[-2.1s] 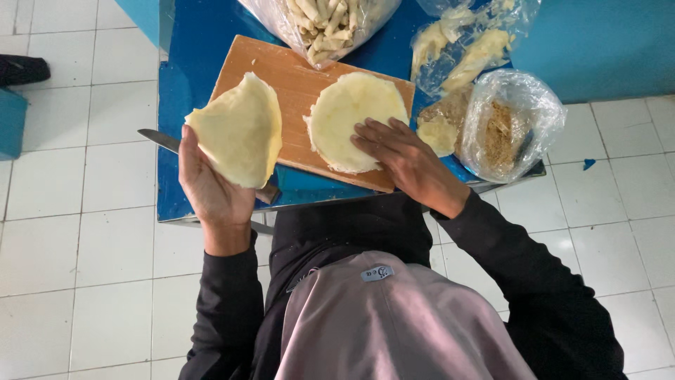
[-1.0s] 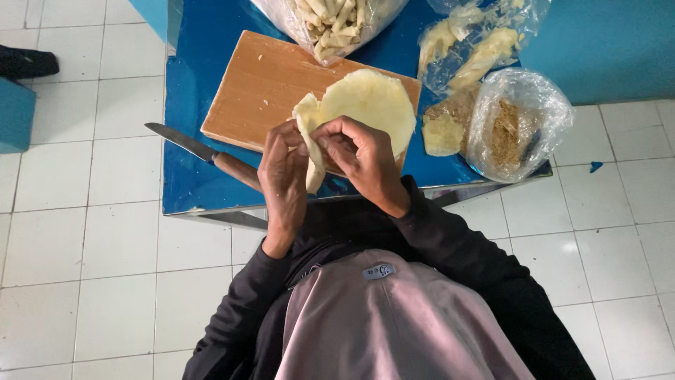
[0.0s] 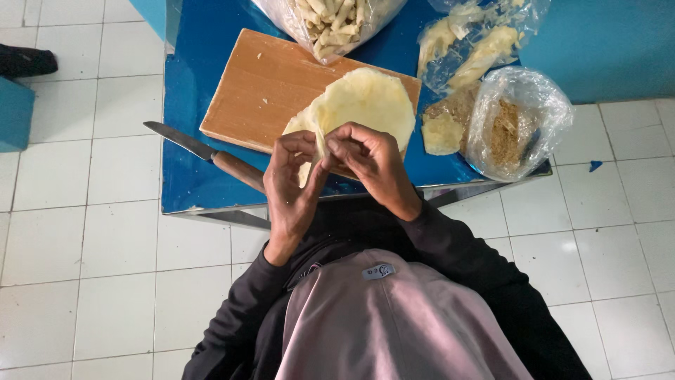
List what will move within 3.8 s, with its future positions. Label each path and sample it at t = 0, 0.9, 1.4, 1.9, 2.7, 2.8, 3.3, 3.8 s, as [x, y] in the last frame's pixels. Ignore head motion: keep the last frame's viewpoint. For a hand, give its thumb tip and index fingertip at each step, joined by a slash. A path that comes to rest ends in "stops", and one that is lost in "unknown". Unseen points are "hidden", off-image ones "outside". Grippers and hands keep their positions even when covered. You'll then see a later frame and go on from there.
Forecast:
thin round pastry wrapper: [310, 137] [320, 147] [287, 150] [239, 137] [221, 133] [224, 133] [259, 133] [311, 133]
thin round pastry wrapper: hidden hidden [336, 137] [393, 160] [363, 115] stops
left hand: [331, 160]/[316, 147] [300, 163]/[301, 160] [235, 146]/[246, 143] [175, 142]/[197, 114] [162, 147]/[179, 121] [165, 147]/[183, 123] [219, 151]/[225, 145] [302, 180]/[302, 163]
right hand: [332, 145]/[326, 149] [325, 142]/[318, 114] [363, 137]/[338, 135] [452, 143]/[428, 129] [375, 158]/[354, 138] [371, 163]/[354, 142] [357, 158]/[353, 112] [320, 141]/[326, 139]

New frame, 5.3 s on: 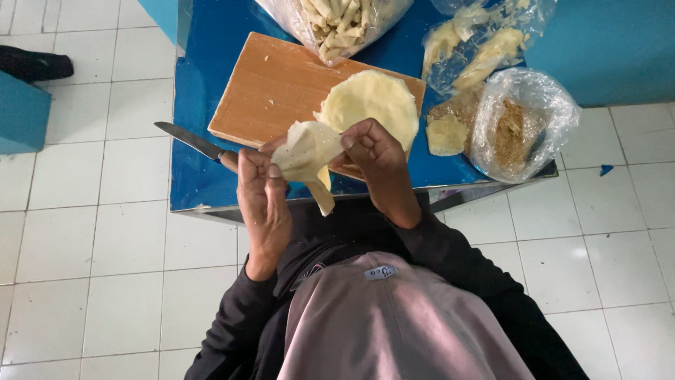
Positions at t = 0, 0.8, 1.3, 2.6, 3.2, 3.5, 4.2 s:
thin round pastry wrapper: [308, 158] [309, 179] [307, 174] [184, 143] [256, 115] [368, 113] [367, 120]
thin round pastry wrapper: [316, 146] [313, 184] [312, 172] [369, 112] [368, 115] hidden hidden
left hand: [275, 164]/[279, 164] [293, 162]/[288, 165] [265, 144]/[280, 151] [140, 128]/[151, 121] [220, 95]/[228, 96] [332, 81]/[337, 83] [335, 101]/[325, 92]
right hand: [343, 141]/[341, 140] [315, 168]/[315, 163] [343, 157]/[318, 151] [388, 150]/[366, 127] [365, 169]/[355, 133] [388, 116]/[374, 67] [386, 91]/[391, 79]

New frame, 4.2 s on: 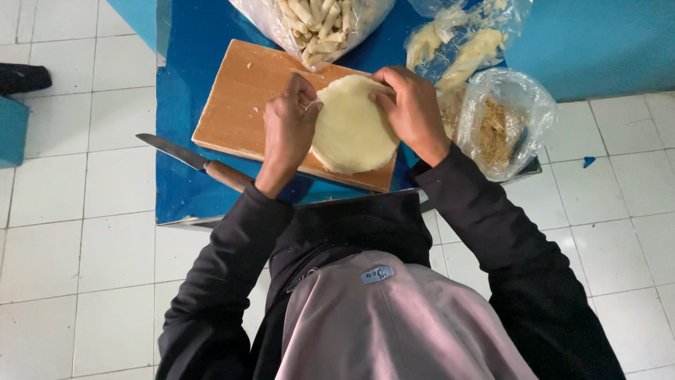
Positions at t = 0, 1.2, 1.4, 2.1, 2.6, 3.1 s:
knife with wooden handle: [204, 165] [204, 165] [207, 162] [377, 137] [377, 142] [370, 137]
left hand: [320, 105]/[310, 97] [374, 166]/[367, 121] [379, 168]/[371, 123] [308, 139]/[288, 83] [351, 158]/[364, 101] [349, 166]/[368, 105]
right hand: [371, 94]/[376, 81] [237, 163]/[237, 134] [220, 178]/[221, 157] [395, 166]/[400, 138] [395, 172]/[399, 143] [391, 168]/[392, 143]

